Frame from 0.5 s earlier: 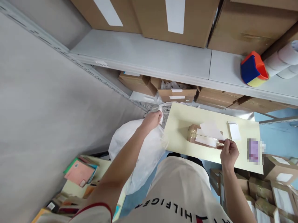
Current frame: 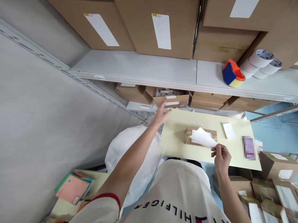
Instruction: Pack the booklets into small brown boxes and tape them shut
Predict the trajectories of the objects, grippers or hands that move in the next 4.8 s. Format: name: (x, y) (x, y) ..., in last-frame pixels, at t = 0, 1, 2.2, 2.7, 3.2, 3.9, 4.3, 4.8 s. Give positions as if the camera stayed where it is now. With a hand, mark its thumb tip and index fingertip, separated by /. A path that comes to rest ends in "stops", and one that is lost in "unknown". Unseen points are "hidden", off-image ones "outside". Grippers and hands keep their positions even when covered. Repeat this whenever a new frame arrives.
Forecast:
small taped brown box: (200, 137) (200, 137) (200, 137) (200, 137) (201, 137) (236, 161) outside outside
white shipping label: (203, 138) (223, 156) (209, 139) (203, 141) (201, 140) (247, 166) outside outside
left hand: (172, 109)/(170, 102) (204, 149)/(197, 142) (199, 139)/(199, 131) (195, 156)/(199, 141) (195, 139)/(196, 129) (226, 155)/(220, 142) (289, 204)/(282, 187) outside/(296, 203)
right hand: (219, 144)/(215, 147) (223, 152)/(219, 152) (206, 139)/(205, 132) (199, 153)/(201, 141) (202, 144)/(205, 134) (249, 170)/(247, 166) outside outside

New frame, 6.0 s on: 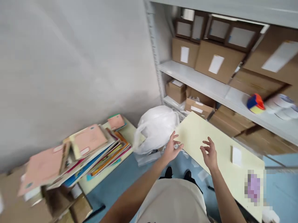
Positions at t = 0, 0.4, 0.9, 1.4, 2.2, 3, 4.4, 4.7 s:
small pink illustrated booklet: (88, 140) (88, 140) (88, 140) (88, 140) (91, 145) (128, 145) (212, 142) (208, 135)
left hand: (183, 144)/(176, 131) (152, 154)/(148, 150) (117, 177)/(108, 172) (74, 173)/(69, 163) (75, 167)/(84, 160) (106, 155)/(117, 154) (203, 141)/(200, 143) (197, 133)/(196, 136)
right hand: (203, 146)/(209, 137) (173, 139)/(177, 130) (143, 159)/(141, 153) (105, 153)/(114, 137) (109, 149)/(102, 146) (137, 139)/(142, 136) (225, 139)/(222, 136) (218, 135)/(217, 131)

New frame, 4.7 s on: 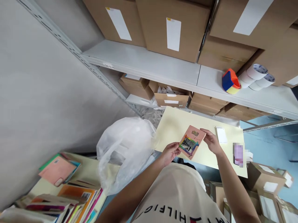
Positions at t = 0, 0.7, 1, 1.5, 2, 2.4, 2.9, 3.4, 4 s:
small pink illustrated booklet: (191, 142) (186, 136) (185, 136) (188, 140) (187, 149) (190, 139) (192, 138) (200, 138) (187, 132)
left hand: (179, 145)/(179, 146) (177, 141)/(177, 141) (175, 143)/(177, 143) (177, 147)/(179, 146) (179, 151)/(181, 151) (174, 141)/(177, 137) (184, 142)/(184, 142) (197, 146)/(193, 140) (182, 143)/(181, 133)
right hand: (202, 137)/(199, 131) (190, 126)/(189, 126) (195, 129)/(194, 126) (201, 133)/(198, 130) (196, 136)/(195, 136) (197, 128)/(197, 130) (203, 135)/(202, 129) (211, 151)/(209, 140) (194, 139)/(195, 133)

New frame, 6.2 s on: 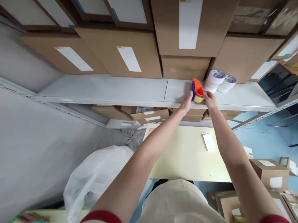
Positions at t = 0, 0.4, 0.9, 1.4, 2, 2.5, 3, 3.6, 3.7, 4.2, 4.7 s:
orange and blue tape dispenser: (197, 91) (208, 125) (204, 150) (204, 149) (201, 152) stops
left hand: (191, 88)/(196, 89) (200, 131)/(199, 123) (199, 149)/(199, 151) (199, 152)/(198, 151) (165, 181)/(162, 176) outside/(93, 217) (113, 204)/(117, 198) outside/(37, 208) outside/(44, 209) (44, 215)/(62, 195) unknown
right hand: (203, 89)/(204, 87) (211, 136)/(216, 126) (205, 158)/(207, 152) (205, 157)/(207, 151) (188, 165)/(186, 160) (119, 192)/(115, 191) (104, 198)/(110, 187) outside outside (72, 216)/(100, 150) (113, 198)/(110, 188)

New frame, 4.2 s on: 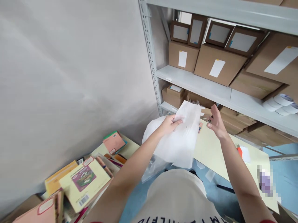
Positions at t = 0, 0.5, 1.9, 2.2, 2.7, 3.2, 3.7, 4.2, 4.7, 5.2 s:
white foam wrapping sheet: (182, 135) hidden (156, 192) (161, 193) (192, 122) (202, 138) (194, 141) (189, 146) stops
right hand: (206, 124)/(211, 105) (180, 144)/(177, 138) (168, 136)/(170, 137) (166, 133)/(167, 134) (219, 97)/(219, 94) (234, 142)/(230, 131) (222, 155)/(225, 157) (210, 156)/(211, 150) (211, 155)/(214, 149) (201, 127)/(199, 128)

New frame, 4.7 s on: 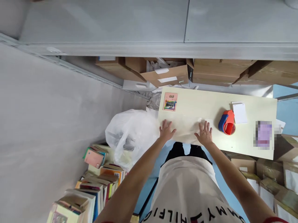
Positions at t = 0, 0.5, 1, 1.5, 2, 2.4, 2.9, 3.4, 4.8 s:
small pink illustrated booklet: (170, 102) (169, 102) (181, 113) (200, 130) (200, 129) (200, 131) (207, 133) (194, 129) (185, 126)
white foam wrapping sheet: (172, 129) (172, 129) (172, 129) (172, 129) (178, 124) (177, 124) (181, 123) (175, 122) (175, 124)
left hand: (175, 129)/(171, 122) (165, 107)/(166, 106) (176, 118)/(177, 116) (194, 135)/(195, 129) (196, 138)/(197, 131) (195, 139)/(197, 131) (207, 136)/(207, 132) (185, 125)/(187, 125) (180, 127)/(182, 129)
right hand: (195, 132)/(199, 123) (172, 104)/(174, 103) (184, 118)/(188, 116) (205, 135)/(205, 133) (204, 134)/(210, 128) (203, 135)/(206, 131) (206, 138)/(209, 136) (191, 133)/(191, 129) (188, 132)/(192, 128)

